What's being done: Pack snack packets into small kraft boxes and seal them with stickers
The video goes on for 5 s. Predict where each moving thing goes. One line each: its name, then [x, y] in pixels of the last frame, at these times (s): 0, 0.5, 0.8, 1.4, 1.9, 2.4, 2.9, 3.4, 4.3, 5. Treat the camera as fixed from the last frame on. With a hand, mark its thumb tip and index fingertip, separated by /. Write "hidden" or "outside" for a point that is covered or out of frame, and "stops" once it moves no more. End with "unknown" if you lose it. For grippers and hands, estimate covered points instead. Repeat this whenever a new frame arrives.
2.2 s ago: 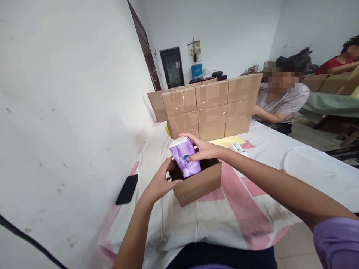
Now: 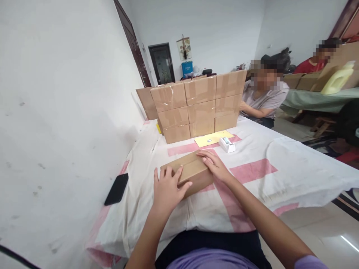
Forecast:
small kraft box: [188, 174] [185, 163] [178, 163] [178, 163] [178, 163] [178, 163] [178, 163] [178, 163] [178, 163] [182, 162]
left hand: [186, 181]/[183, 167] [180, 165]/[180, 154] [229, 157]/[228, 143] [233, 150]/[225, 138] [231, 150]/[225, 138] [232, 146]/[225, 138] [230, 146]/[225, 138] [228, 146]/[226, 139] [226, 140]/[226, 137] [174, 154]/[174, 144]
right hand: [206, 158]/[200, 154] [229, 141]/[230, 140] [225, 142]/[228, 140] [233, 143]/[235, 146] [234, 148]/[237, 151] [234, 148]/[237, 152] [235, 150]/[237, 152] [235, 151]/[237, 153] [237, 150]/[238, 152] [220, 134]/[223, 141]

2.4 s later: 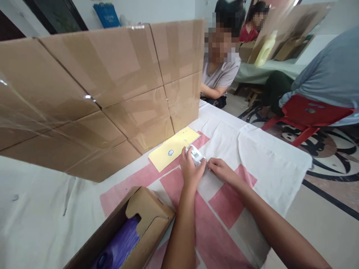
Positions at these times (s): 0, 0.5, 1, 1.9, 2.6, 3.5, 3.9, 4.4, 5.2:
small kraft box: [126, 233] [126, 233] [126, 233] [126, 233] [130, 236] [159, 233] [157, 235] [158, 237] [157, 238]
piece of clear tape: hidden hidden hidden hidden hidden [99, 258] [107, 254] [107, 252] [101, 258]
left hand: [203, 160]/[192, 148] [200, 160]/[192, 148] [198, 160]/[192, 148] [195, 155]/[192, 147] outside/[77, 249] outside/[121, 239] outside/[106, 253] outside/[112, 248] outside/[111, 255]
right hand: [208, 165]/[212, 170] [209, 166]/[212, 170] [209, 167]/[212, 170] [213, 170]/[215, 172] [199, 239]/[208, 237] [91, 268]/[113, 261] [110, 260]/[116, 260] [109, 258]/[113, 264] [107, 262]/[109, 264]

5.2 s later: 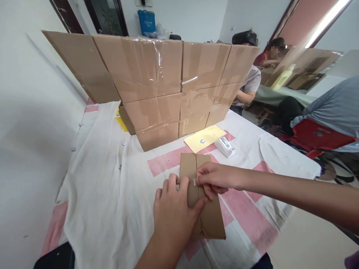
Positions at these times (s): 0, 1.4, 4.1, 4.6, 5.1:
small kraft box: [201, 197] [195, 192] hidden hidden hidden
small kraft box: [127, 120] [127, 120] [127, 120] [122, 101] [79, 108]
yellow snack box: [121, 120] [121, 120] [121, 120] [99, 122] [65, 127]
piece of clear tape: [194, 182] [202, 183] hidden hidden hidden
left hand: [199, 196]/[188, 188] [206, 197]/[205, 189] [109, 143]/[106, 141] unknown
right hand: [198, 184]/[203, 183] [218, 185]/[203, 157] [113, 145]/[110, 128] [113, 107]/[115, 109] [72, 121]/[69, 119]

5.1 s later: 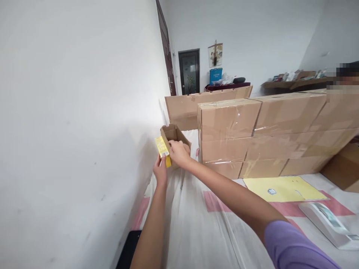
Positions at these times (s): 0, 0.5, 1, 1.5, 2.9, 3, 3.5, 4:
small kraft box: [176, 142] [219, 215] outside hidden outside outside outside outside
yellow snack box: [163, 150] [149, 268] [210, 222] outside [268, 266] outside outside outside
left hand: [162, 159]/[159, 157] outside outside/[187, 235] unknown
right hand: [171, 150]/[169, 147] [276, 255]/[239, 231] outside outside/[304, 233] outside outside outside [304, 260]/[295, 246]

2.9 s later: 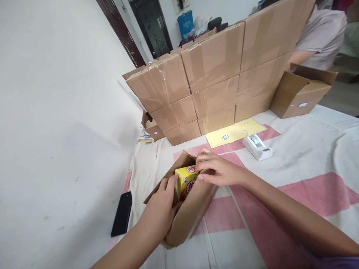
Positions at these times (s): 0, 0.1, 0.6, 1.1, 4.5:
small kraft box: [184, 200] [184, 201] [184, 198] [182, 195] [190, 183]
left hand: [175, 201]/[179, 181] [175, 204]/[181, 184] [179, 196]/[191, 187] [179, 231]/[178, 227] [182, 199]/[185, 176]
right hand: [198, 178]/[197, 179] [198, 178]/[197, 179] [199, 178]/[200, 178] [200, 170]/[198, 164] [217, 179]/[215, 175]

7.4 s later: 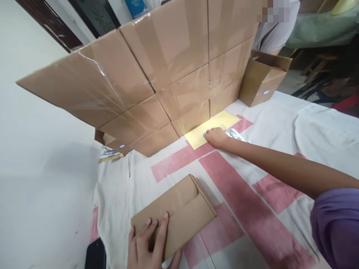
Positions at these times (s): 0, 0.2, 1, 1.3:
small blue-edged white sticker: [205, 135] [203, 137] [194, 149] [194, 149]
left hand: [168, 235]/[165, 218] [169, 237]/[164, 219] [174, 241]/[168, 223] [175, 241]/[168, 222]

